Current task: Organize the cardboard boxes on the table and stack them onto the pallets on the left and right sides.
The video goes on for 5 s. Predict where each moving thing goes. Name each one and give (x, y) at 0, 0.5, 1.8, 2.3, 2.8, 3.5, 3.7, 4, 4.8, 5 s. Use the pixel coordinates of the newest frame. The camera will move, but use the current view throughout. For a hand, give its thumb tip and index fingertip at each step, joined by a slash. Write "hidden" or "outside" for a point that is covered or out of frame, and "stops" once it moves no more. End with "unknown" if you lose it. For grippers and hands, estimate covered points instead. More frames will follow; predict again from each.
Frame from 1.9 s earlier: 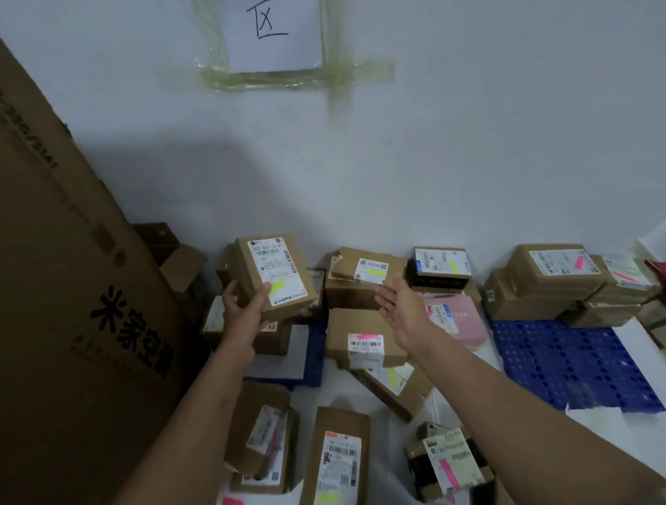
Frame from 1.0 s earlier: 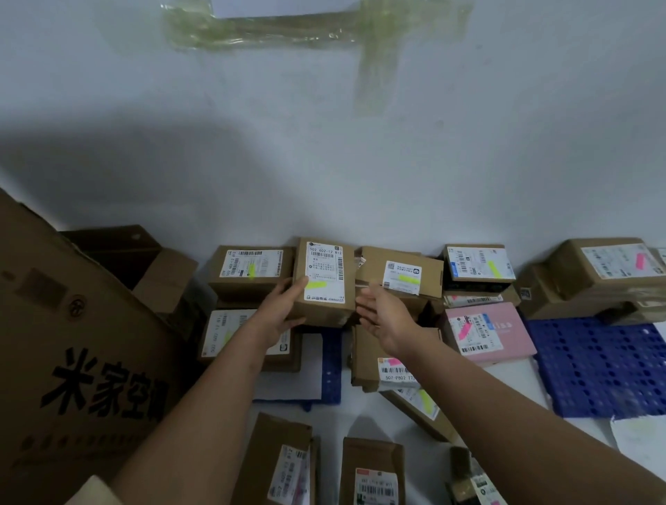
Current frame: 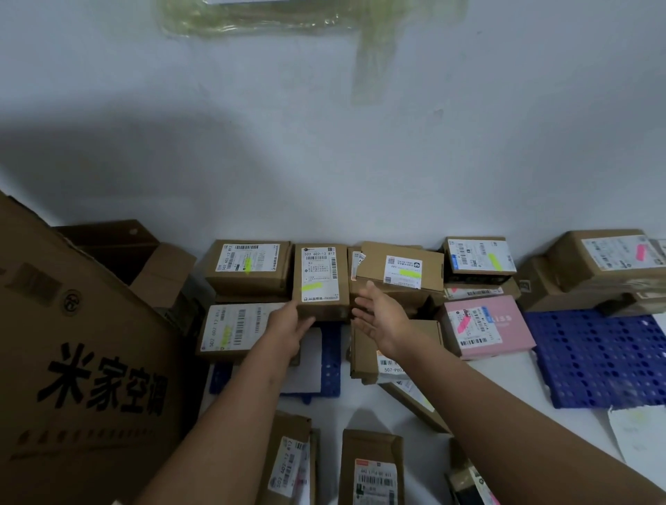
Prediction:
flat brown box with pink sticker: (284, 458) (284, 458) (283, 436) (332, 376) (484, 301) outside (648, 253) (615, 244) stops
chunky brown box with blue-cornered label and pink sticker: hidden hidden (599, 502) (599, 502) (599, 502) (599, 502) (599, 502) (599, 502) (599, 502) outside
left hand: (307, 299)/(309, 300) (315, 303)/(314, 306) (278, 479)/(271, 442) (321, 416)/(318, 380) (479, 344)/(467, 281) (559, 301)/(556, 280) (567, 296)/(559, 275) (557, 291)/(550, 273) (554, 433)/(545, 409) (557, 470)/(539, 440)
right hand: (366, 285)/(356, 292) (383, 290)/(371, 297) (370, 411)/(358, 414) (381, 389)/(370, 387) (479, 326)/(462, 331) outside outside/(648, 273) (651, 253)/(633, 264) (638, 427)/(627, 432) (649, 483)/(637, 489)

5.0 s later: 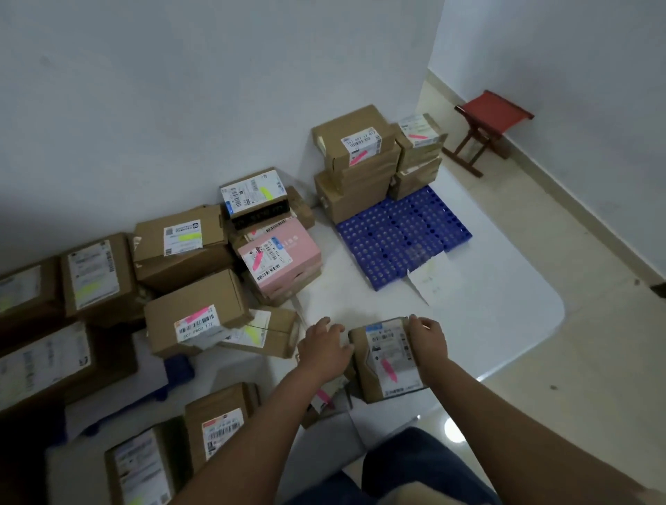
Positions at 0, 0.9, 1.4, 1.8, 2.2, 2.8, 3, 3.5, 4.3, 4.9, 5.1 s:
chunky brown box with blue-cornered label and pink sticker: (388, 359) (381, 316) (379, 309) (369, 296) (368, 277) (443, 192) (439, 181) (439, 180) (432, 190) stops
small box with black tape: (325, 396) (325, 396) (325, 396) (325, 396) (325, 396) (325, 396) (325, 396) (325, 396) (319, 382) (325, 339) (333, 321)
left hand: (349, 341)/(342, 325) (365, 306)/(351, 288) (356, 296)/(350, 298) (340, 288)/(344, 296) (329, 268)/(337, 275) (353, 224)/(358, 234) (354, 223)/(358, 232) (353, 228)/(358, 238) (292, 359)/(288, 351) (292, 353)/(288, 340) (291, 333)/(290, 325)
right hand: (413, 315)/(414, 323) (427, 309)/(421, 324) (419, 302)/(403, 318) (394, 286)/(390, 313) (394, 273)/(383, 291) (457, 192)/(451, 218) (446, 197)/(449, 208) (441, 208)/(444, 226) (351, 352)/(360, 363) (334, 342)/(330, 343) (345, 322)/(341, 326)

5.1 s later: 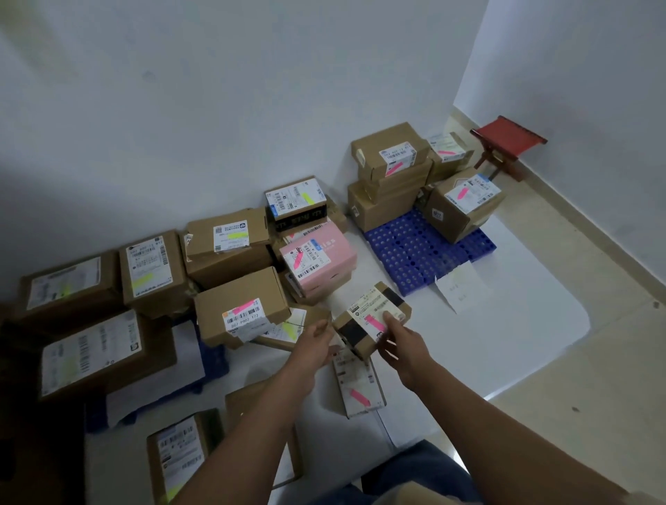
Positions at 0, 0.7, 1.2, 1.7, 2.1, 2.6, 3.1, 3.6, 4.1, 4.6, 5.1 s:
small box with black tape: (371, 319) (471, 160) (447, 136) stops
small box with white label top and pink sticker: (359, 383) (359, 383) (359, 383) (359, 383) (359, 383) (359, 383) (356, 375) (369, 357) (374, 304) (416, 252) (409, 217)
left hand: (334, 327)/(330, 321) (360, 213)/(361, 210) (373, 193)/(373, 193) (371, 199)/(371, 200) (359, 243)/(358, 241) (334, 379)/(327, 372) (345, 391)/(347, 376) (366, 358)/(358, 338) (362, 305)/(360, 302) (360, 266)/(358, 260) (362, 255)/(359, 256)
right hand: (384, 318)/(378, 324) (493, 147)/(489, 173) (460, 124)/(454, 140) (460, 134)/(451, 148) (442, 164)/(436, 175) (392, 339)/(387, 351) (382, 361)/(381, 371) (378, 349)/(369, 369) (384, 310)/(372, 321) (418, 249)/(422, 267) (412, 221)/(409, 227)

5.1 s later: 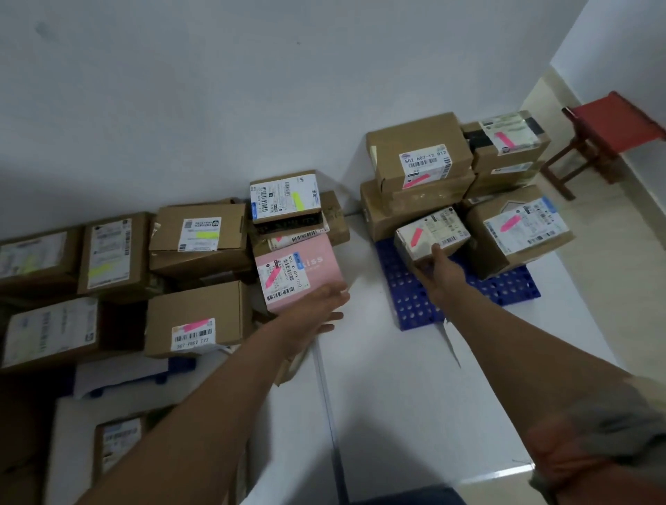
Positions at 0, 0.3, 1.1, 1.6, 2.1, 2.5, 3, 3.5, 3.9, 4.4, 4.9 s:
brown box with red-logo label and yellow sticker: (203, 443) (203, 443) (203, 443) (204, 457) (209, 457) (222, 459) (197, 446) (43, 431) outside outside outside
left hand: (346, 292)/(347, 286) (350, 292)/(350, 285) (137, 407)/(152, 387) (154, 486)/(165, 462) (171, 498)/(179, 466) outside/(193, 474) (158, 480)/(162, 452) outside/(41, 462) outside/(6, 382) (6, 341)/(18, 336) (111, 430)/(89, 411)
right hand: (431, 247)/(428, 250) (432, 244)/(429, 247) (290, 396)/(295, 397) (230, 447)/(244, 446) (227, 460)/(233, 463) (240, 462)/(233, 474) (240, 440)/(251, 437) (143, 401)/(156, 391) (101, 347)/(114, 346) (95, 334)/(116, 333) (99, 369)/(118, 366)

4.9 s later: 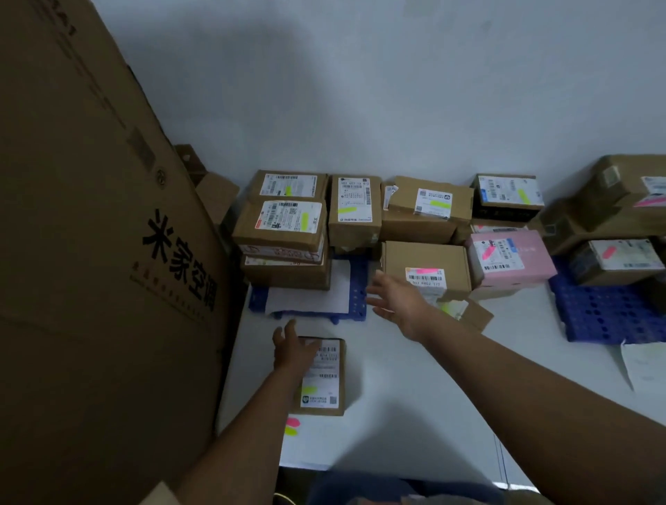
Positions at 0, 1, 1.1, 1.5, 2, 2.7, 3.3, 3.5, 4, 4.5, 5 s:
brown box with green sides: (317, 376) (325, 366) (327, 356) (349, 307) (384, 257) (382, 220) (311, 149) (288, 158) (281, 167) (289, 167) (287, 161)
left hand: (320, 340)/(294, 321) (344, 384)/(300, 353) (341, 372)/(300, 342) (362, 341)/(323, 283) (401, 307)/(371, 236) (376, 247)/(389, 181) (243, 156)/(243, 160) (239, 163)/(236, 163) (232, 163)/(229, 158) (259, 172)/(235, 151) (266, 182)/(249, 158)
right hand: (375, 274)/(369, 282) (400, 352)/(395, 359) (395, 349)/(392, 355) (394, 329)/(397, 308) (443, 283)/(436, 244) (414, 238)/(378, 170) (322, 172)/(319, 117) (300, 180)/(295, 129) (302, 181)/(295, 147) (312, 173)/(326, 154) (303, 185)/(310, 162)

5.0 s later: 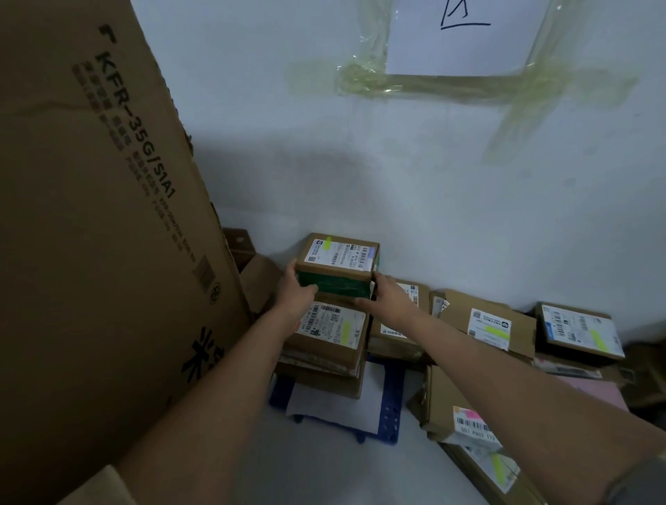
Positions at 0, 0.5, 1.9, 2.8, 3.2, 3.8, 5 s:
flat brown box with overhanging label and pink sticker: (460, 411) (460, 411) (473, 411) (472, 408) (503, 434) outside outside
left hand: (314, 288)/(302, 259) (315, 294)/(300, 264) (417, 414)/(415, 382) (408, 409)/(408, 381) (425, 385)/(421, 375) (568, 390)/(580, 376) outside
right hand: (352, 300)/(362, 272) (354, 309)/(365, 272) (525, 458)/(529, 455) (518, 438)/(515, 453) (571, 473)/(551, 478) outside outside

